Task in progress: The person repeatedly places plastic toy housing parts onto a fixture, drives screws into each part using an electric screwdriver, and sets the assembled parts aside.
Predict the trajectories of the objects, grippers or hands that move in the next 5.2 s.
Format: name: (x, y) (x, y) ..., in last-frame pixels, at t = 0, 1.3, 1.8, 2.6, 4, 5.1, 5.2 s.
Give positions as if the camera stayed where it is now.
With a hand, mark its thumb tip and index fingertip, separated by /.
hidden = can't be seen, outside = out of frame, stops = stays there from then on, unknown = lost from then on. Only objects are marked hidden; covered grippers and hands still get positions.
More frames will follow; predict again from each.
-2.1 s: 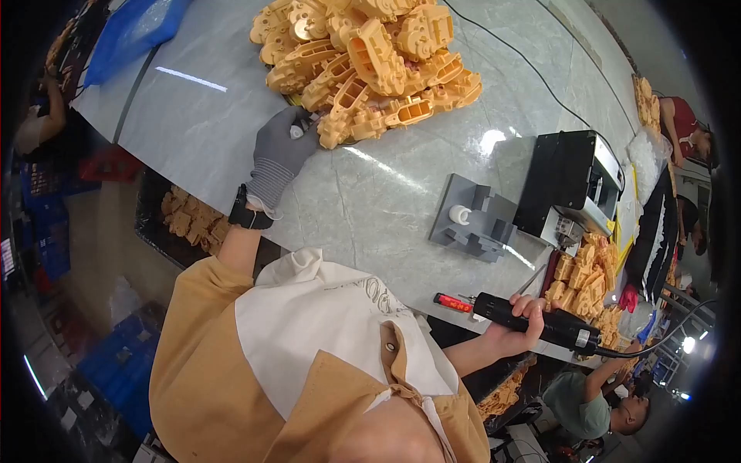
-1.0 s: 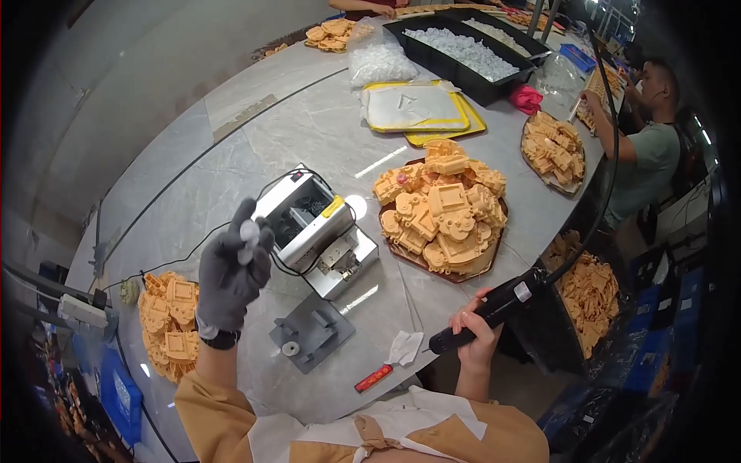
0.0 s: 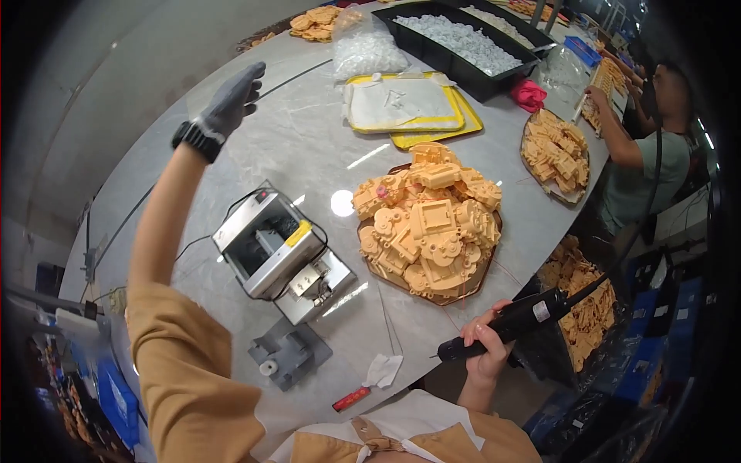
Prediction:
black electric screwdriver: (505, 325) (392, 401) (391, 400) (369, 389) (363, 382) (345, 377) (350, 372)
orange plastic toy housing: hidden hidden hidden (195, 398) (249, 353) (256, 357) (254, 362)
left hand: (258, 72)/(263, 76) (153, 379)/(136, 366) (143, 365)/(142, 359) (191, 403)/(176, 373) (262, 379)/(243, 337) (275, 372)/(247, 335) (274, 382)/(241, 341)
right hand: (483, 328)/(496, 303) (377, 399)/(391, 367) (369, 398)/(385, 369) (349, 387)/(363, 359) (341, 379)/(357, 356) (325, 373)/(341, 346) (331, 368)/(347, 340)

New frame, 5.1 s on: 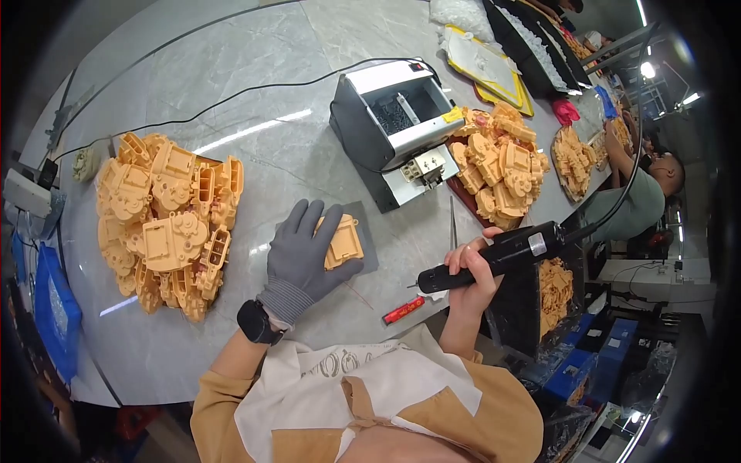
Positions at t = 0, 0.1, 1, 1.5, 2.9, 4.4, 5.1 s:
black electric screwdriver: (492, 258) (501, 252) (519, 183) (512, 160) (424, 241) (478, 189) (480, 132)
left hand: (355, 264)/(335, 209) (352, 277)/(330, 214) (330, 279)/(310, 231) (336, 271)/(309, 223) stops
right hand: (473, 253)/(488, 227) (482, 247)/(496, 221) (497, 164)/(519, 135) (483, 133)/(512, 116) (391, 231)/(422, 192) (449, 174)/(478, 156) (448, 111)/(471, 98)

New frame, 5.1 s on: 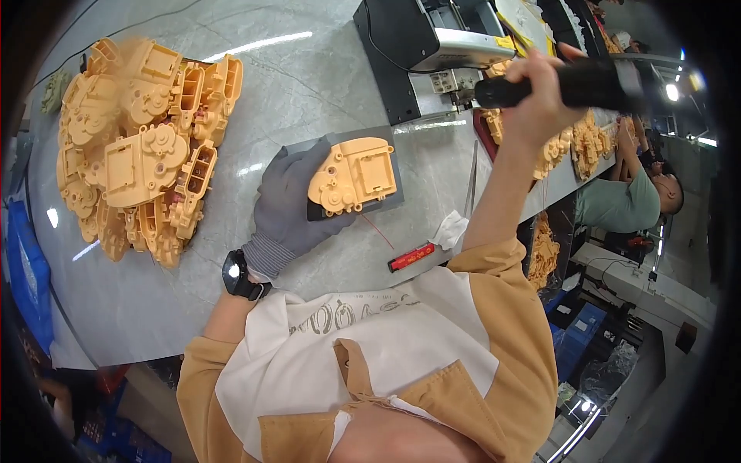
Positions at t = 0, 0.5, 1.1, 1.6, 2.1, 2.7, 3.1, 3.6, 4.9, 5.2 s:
black electric screwdriver: (562, 86) (575, 170) (434, 254) (437, 264) (554, 102) (452, 133) (437, 110) (529, 197) (505, 181) (506, 179)
orange plastic toy housing: (353, 175) (354, 175) (348, 177) (349, 174) (354, 174) (344, 177) (342, 177) (350, 174) (163, 386) hidden
left hand: (348, 211)/(325, 142) (351, 211)/(326, 139) (342, 218)/(322, 145) (339, 216)/(320, 143) (340, 218)/(325, 145) (340, 215)/(316, 145) (336, 211)/(317, 146) (350, 212)/(320, 136) (160, 395)/(158, 379) (108, 364)/(85, 367)
right hand: (534, 51)/(558, 48) (568, 144)/(598, 111) (364, 229)/(409, 183) (333, 239)/(381, 206) (519, 70)/(556, 63) (365, 114)/(409, 51) (340, 104)/(380, 61) (500, 168)/(549, 131) (465, 153)/(502, 121) (464, 150)/(502, 119)

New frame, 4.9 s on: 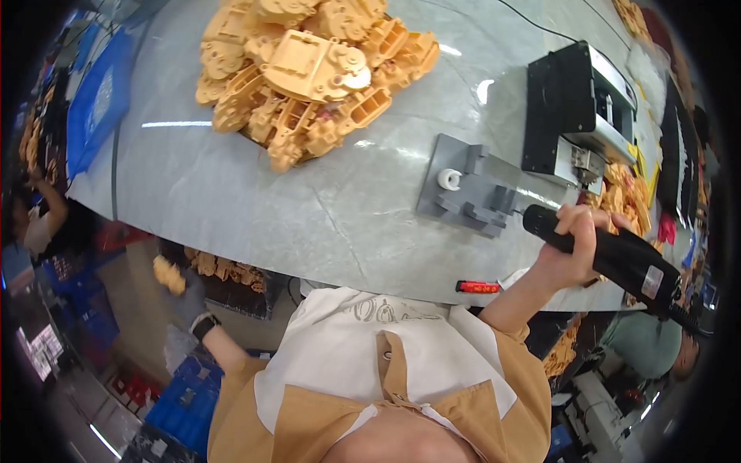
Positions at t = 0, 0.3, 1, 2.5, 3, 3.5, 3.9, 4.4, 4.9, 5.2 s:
black electric screwdriver: (602, 252) (602, 251) (610, 257) (616, 302) (610, 306) (607, 305) (606, 304) (621, 300) (657, 210) (610, 297)
orange plastic toy housing: (315, 66) (315, 66) (345, 27) (505, 214) (510, 186) (504, 193) (502, 201) (527, 216) (494, 200) (497, 197)
orange toy housing with pink part: hidden hidden hidden (402, 164) (372, 154) stops
left hand: (161, 280)/(168, 266) (152, 213)/(123, 200) (356, 34)/(333, 15) (494, 240)/(520, 189) (471, 212)/(514, 202) (478, 215)/(525, 180) (474, 220)/(524, 187) (503, 246)/(571, 199) (470, 224)/(494, 171) (471, 222)/(493, 172)
right hand: (588, 216)/(617, 207) (587, 215)/(617, 207) (587, 213)/(616, 212) (621, 281)/(649, 268) (613, 285)/(639, 270) (609, 282)/(635, 267) (607, 283)/(633, 267) (627, 271)/(647, 260) (662, 202)/(667, 180) (599, 261)/(635, 249)

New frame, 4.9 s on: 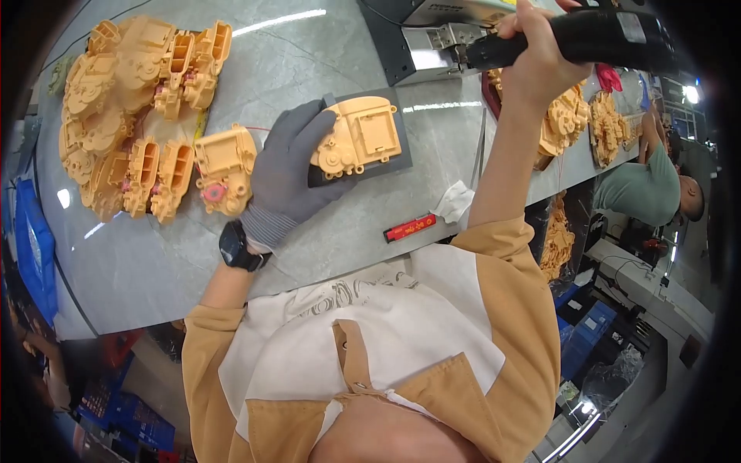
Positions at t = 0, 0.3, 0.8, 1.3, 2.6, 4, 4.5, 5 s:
black electric screwdriver: (567, 42) (539, 184) (509, 160) (508, 167) (485, 157) (421, 187) (424, 204) (551, 35)
right hand: (568, 26)/(563, 2) (489, 141)/(549, 97) (453, 131)/(494, 70) (462, 134)/(523, 82) (427, 133)/(473, 83) (379, 172)/(433, 97) (331, 167)/(380, 126) (506, 3)/outside

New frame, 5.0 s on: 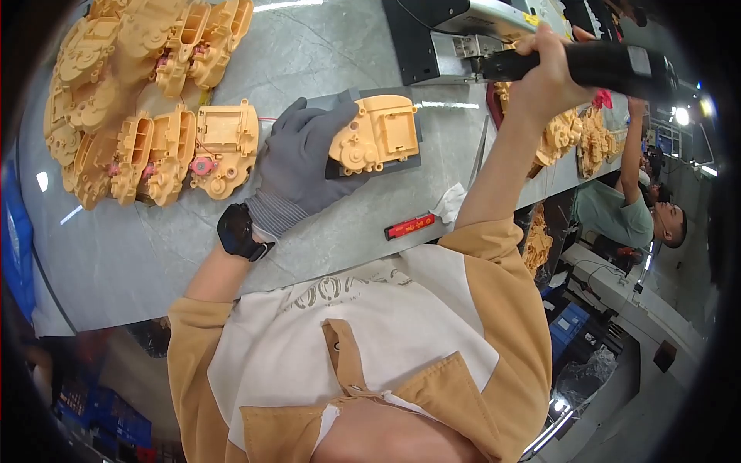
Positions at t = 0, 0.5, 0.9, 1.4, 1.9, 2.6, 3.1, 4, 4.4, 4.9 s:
black electric screwdriver: (575, 66) (581, 150) (548, 182) (542, 201) (530, 263) (527, 271) (532, 269) (535, 259) (536, 254) (549, 248)
orange plastic toy housing: (374, 134) (374, 108) stops
gray assembly fixture: (369, 135) (370, 114) stops
left hand: (362, 172)/(353, 105) (367, 147)/(346, 82) (418, 201)/(432, 158) (385, 193)/(392, 183) (366, 161)/(395, 164) (365, 167)/(401, 169) (363, 180)/(395, 169) (372, 187)/(385, 195) (371, 190)/(381, 194) (362, 178)/(368, 138)
right hand: (542, 30)/(574, 29) (592, 128)/(592, 128) (585, 181)/(616, 130) (561, 196)/(592, 142) (577, 304)/(622, 267) (573, 318)/(621, 289) (578, 314)/(623, 289) unknown

